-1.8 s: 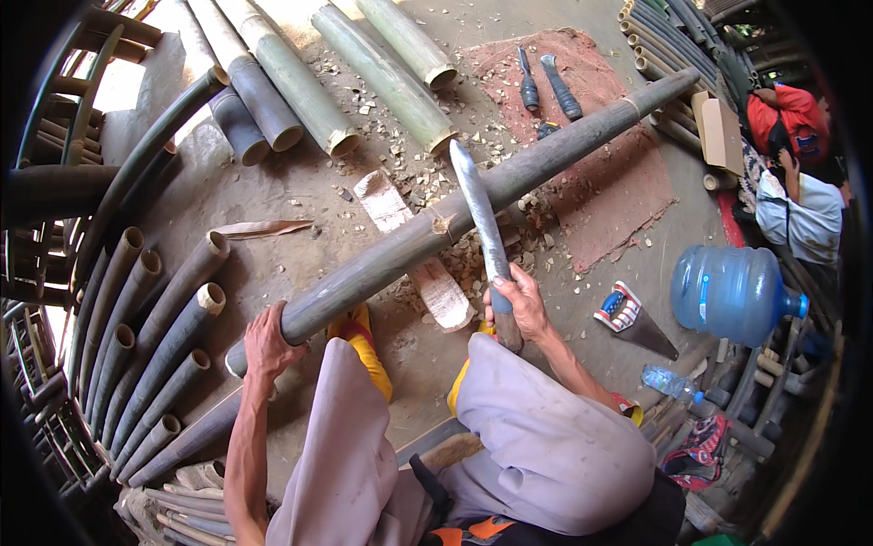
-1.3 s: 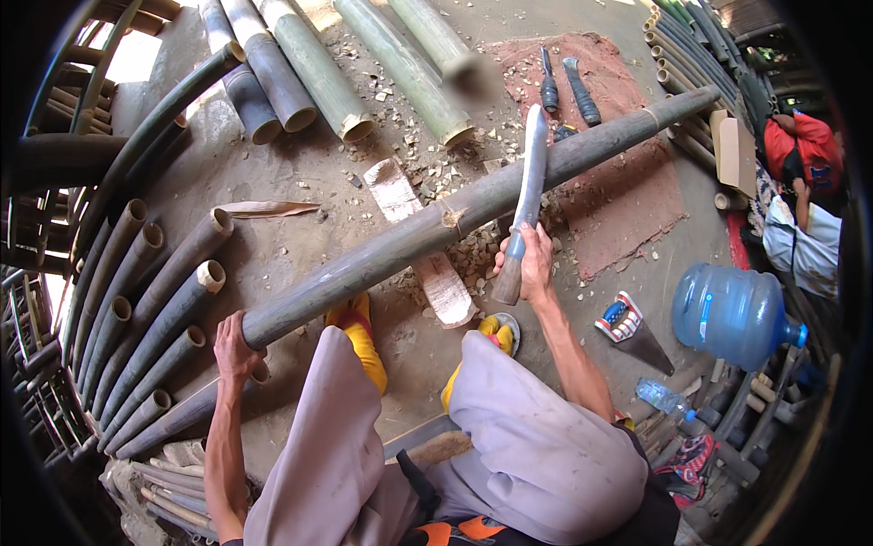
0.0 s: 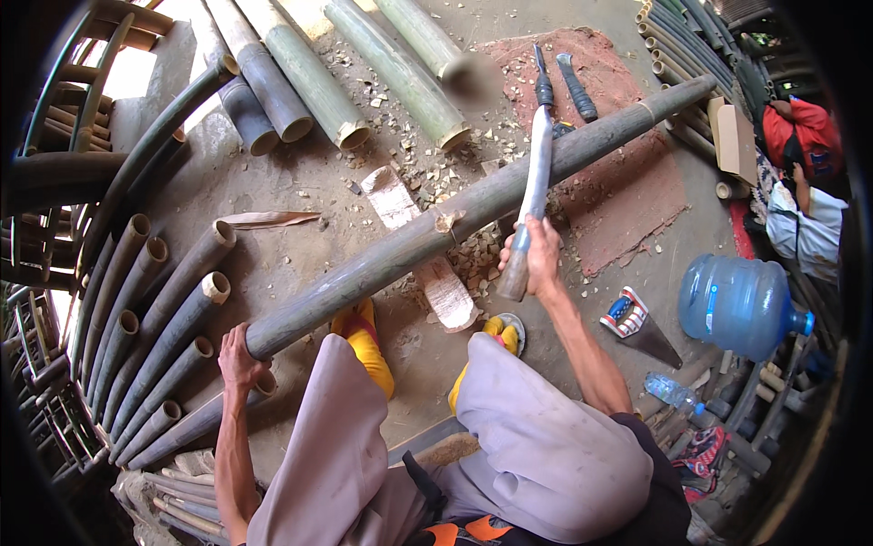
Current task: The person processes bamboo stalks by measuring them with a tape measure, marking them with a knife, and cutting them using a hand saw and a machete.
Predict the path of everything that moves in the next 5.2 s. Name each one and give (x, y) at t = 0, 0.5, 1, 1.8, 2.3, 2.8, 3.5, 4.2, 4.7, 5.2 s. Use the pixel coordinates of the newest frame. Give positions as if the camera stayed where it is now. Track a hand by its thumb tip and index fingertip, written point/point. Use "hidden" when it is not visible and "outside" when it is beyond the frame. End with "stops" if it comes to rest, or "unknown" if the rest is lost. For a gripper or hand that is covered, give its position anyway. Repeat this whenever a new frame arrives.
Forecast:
machete: (533, 198) (414, 297) (504, 209) (460, 228) (460, 232) (393, 278) (445, 223) (504, 194) (463, 206) (409, 274)
left hand: (265, 359)/(249, 327) (264, 362)/(247, 331) (265, 362)/(245, 328) (265, 365)/(250, 333) (266, 362)/(253, 330) (274, 353)/(254, 320) (281, 356)/(264, 321) (290, 353)/(268, 319) (287, 352)/(268, 317) (281, 357)/(267, 319)
right hand: (517, 225)/(509, 235) (446, 298)/(448, 301) (492, 238)/(485, 253) (478, 260)/(475, 269) (470, 269)/(463, 276) (434, 323)/(431, 277) (467, 286)/(469, 242) (479, 267)/(492, 222) (475, 273)/(486, 230) (450, 306)/(450, 261)

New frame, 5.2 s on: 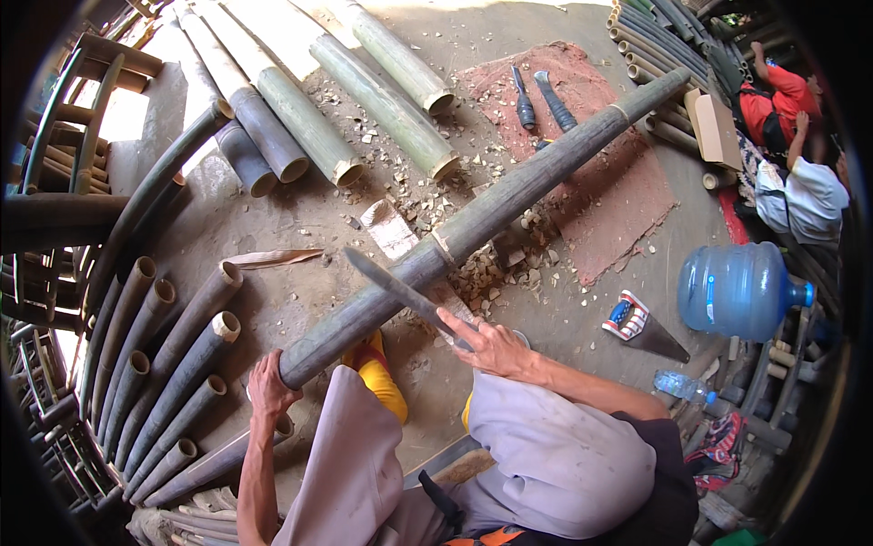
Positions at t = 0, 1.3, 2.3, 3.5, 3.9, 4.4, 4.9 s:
machete: (416, 300) (462, 244) (472, 226) (459, 222) (424, 275) (486, 215) (456, 248)
left hand: (295, 389)/(279, 352) (294, 395)/(279, 355) (293, 397)/(282, 357) (310, 379)/(295, 342) (309, 379)/(292, 339) (312, 377)/(293, 335) (310, 385)/(296, 340)
right hand: (458, 327)/(454, 284) (474, 299)/(483, 256) (471, 295)/(481, 251) (482, 280)/(493, 236) (467, 309)/(470, 263) (485, 282)/(495, 238) (477, 295)/(481, 253)

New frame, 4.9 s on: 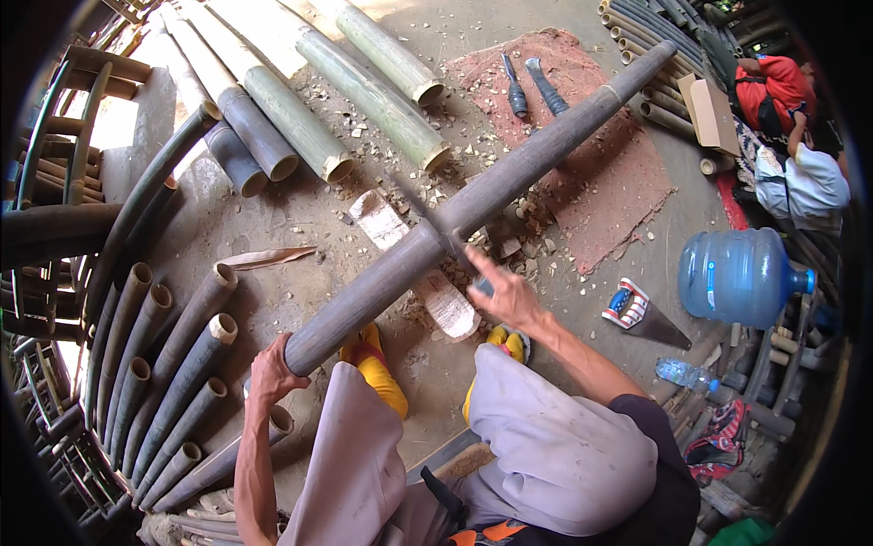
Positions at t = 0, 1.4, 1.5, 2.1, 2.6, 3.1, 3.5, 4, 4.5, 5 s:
thick dark bamboo pole: (457, 218) (443, 228) (434, 246) (321, 342) (281, 377) (285, 410) (298, 402) (236, 303) (170, 296) (149, 275)
machete: (447, 243) (600, 212) (599, 235) stops
left hand: (308, 385)/(293, 341) (348, 348)/(330, 305) (350, 358)/(331, 312) (244, 436)/(215, 400) (451, 312)/(422, 249) (381, 399)/(370, 360) (343, 418)/(327, 376) (211, 351)/(187, 325) (205, 369)/(210, 397) (219, 381)/(230, 387)
right hand: (473, 289)/(475, 247) (591, 230)/(617, 210) (593, 208)/(612, 196) (564, 161)/(537, 152) (423, 318)/(410, 276) (446, 384)/(425, 350) (668, 172)/(641, 166) (672, 107)/(649, 101) (365, 136)/(359, 114) (419, 248)/(409, 228)

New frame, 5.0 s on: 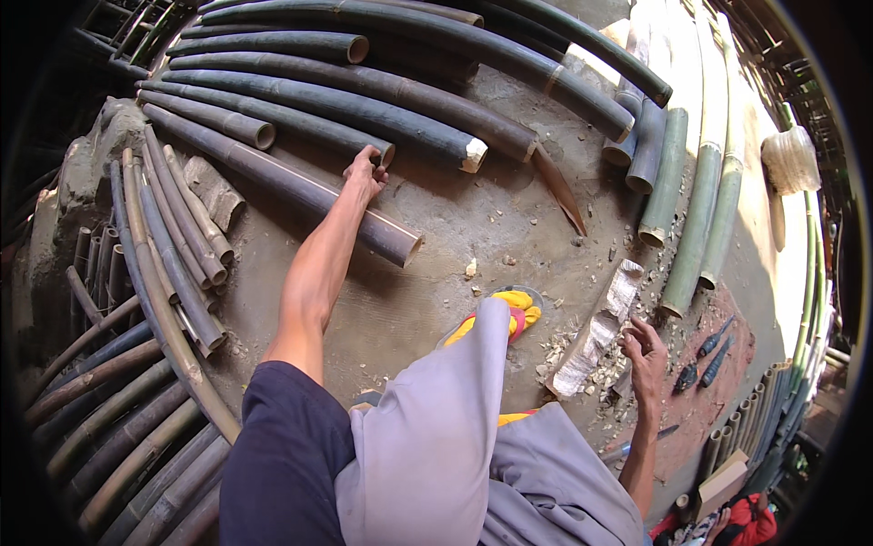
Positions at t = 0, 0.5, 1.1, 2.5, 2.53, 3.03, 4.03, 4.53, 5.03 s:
slender gray-green bamboo pole: (280, 116) (268, 113) (364, 196) (582, 308) (583, 309) (580, 320) (560, 312) (603, 334) (603, 334)
tape measure: (686, 378) (686, 378) (686, 378) (686, 378) (686, 378) (686, 378) (699, 364) (598, 348) (567, 383)
small notched wooden block: (623, 382) hidden hidden (629, 368) (628, 368) (601, 384) (605, 394) stops
left hand: (372, 147)/(365, 159) (372, 131)/(374, 142) (559, 337)/(566, 338) (506, 275)/(526, 253) (508, 274)/(527, 252) (512, 284)/(528, 261) (510, 288)/(526, 264) (605, 339)/(601, 330) (560, 387)/(565, 376)
right hand: (626, 333)/(632, 315) (610, 366)/(613, 350) (553, 342)/(560, 280) (601, 380)/(622, 384) (601, 376)/(620, 380) (577, 393)/(591, 393) (688, 354)/(704, 350) (595, 362)/(590, 356) (607, 380)/(609, 370)

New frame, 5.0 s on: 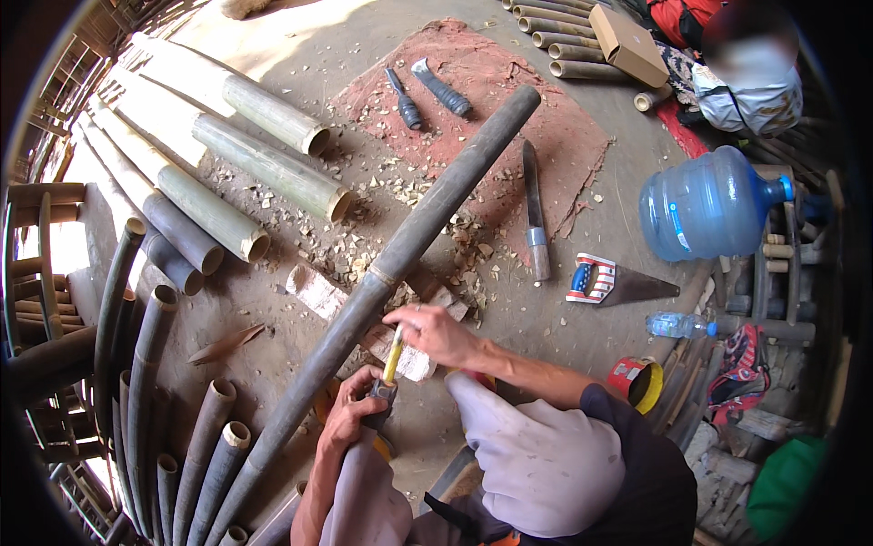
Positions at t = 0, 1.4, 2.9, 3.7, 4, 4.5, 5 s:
slender gray-green bamboo pole: (352, 321) (351, 314) (321, 373) (320, 374) (319, 373) (321, 371) (344, 334)
curved knife with black wrapped handle: (441, 89) (441, 89) (343, 338) (348, 338) (344, 337) (348, 186) (564, 193)
tape measure: (378, 401) (322, 423) (319, 418) (320, 419) (319, 418) (309, 416) (342, 444)
left hand: (385, 403)/(385, 383) (319, 401)/(308, 393) (311, 399)/(290, 396) (311, 401)/(290, 395) (311, 401)/(289, 396) (308, 404)/(287, 399) (338, 425)/(339, 416)
right hand: (402, 322)/(392, 316) (487, 133)/(489, 133) (366, 335)/(361, 319) (365, 338)/(367, 317) (362, 336)/(362, 316) (350, 186)/(357, 183) (551, 180)/(565, 155)

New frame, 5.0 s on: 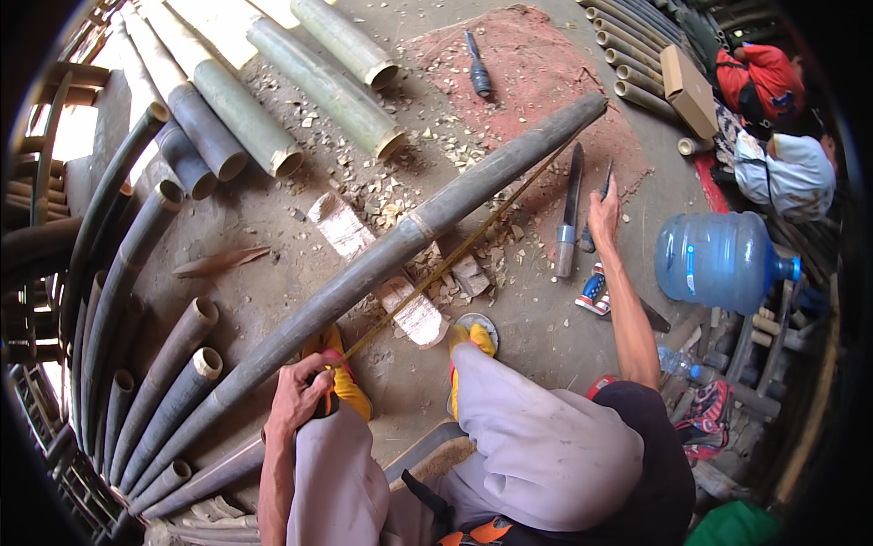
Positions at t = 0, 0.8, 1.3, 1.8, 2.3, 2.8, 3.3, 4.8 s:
slender gray-green bamboo pole: (357, 278) (357, 278) (296, 333) (309, 317) (329, 305) (328, 298) (339, 321) (355, 288)
tape measure: (322, 396) (301, 416) (317, 385) (317, 385) (317, 385) (317, 385) (317, 385) hidden
small notched wooden block: (467, 269) (467, 269) (467, 269) (467, 269) (462, 264) (515, 303) (511, 316) (511, 316)
pale split bamboo slab: (378, 269) (378, 269) (382, 259) (345, 288) (357, 299) stops
hand saw with stars-and-stripes handle: (610, 300) (610, 300) (610, 300) (610, 300) (610, 300) (610, 300) (610, 300) (639, 384)
left hand: (327, 374)/(329, 365) (307, 413)/(303, 410) (267, 383)/(243, 357) (282, 362)/(268, 339) (289, 354)/(276, 330) (289, 344)/(279, 326) (304, 366)/(292, 344) (384, 296)/(368, 268)
right hand: (592, 189)/(611, 171) (570, 201)/(581, 185) (415, 326)/(415, 278) (395, 343)/(385, 304) (455, 290)/(457, 255) (517, 341)/(527, 315) (547, 289)/(560, 268) (647, 370)/(674, 356)

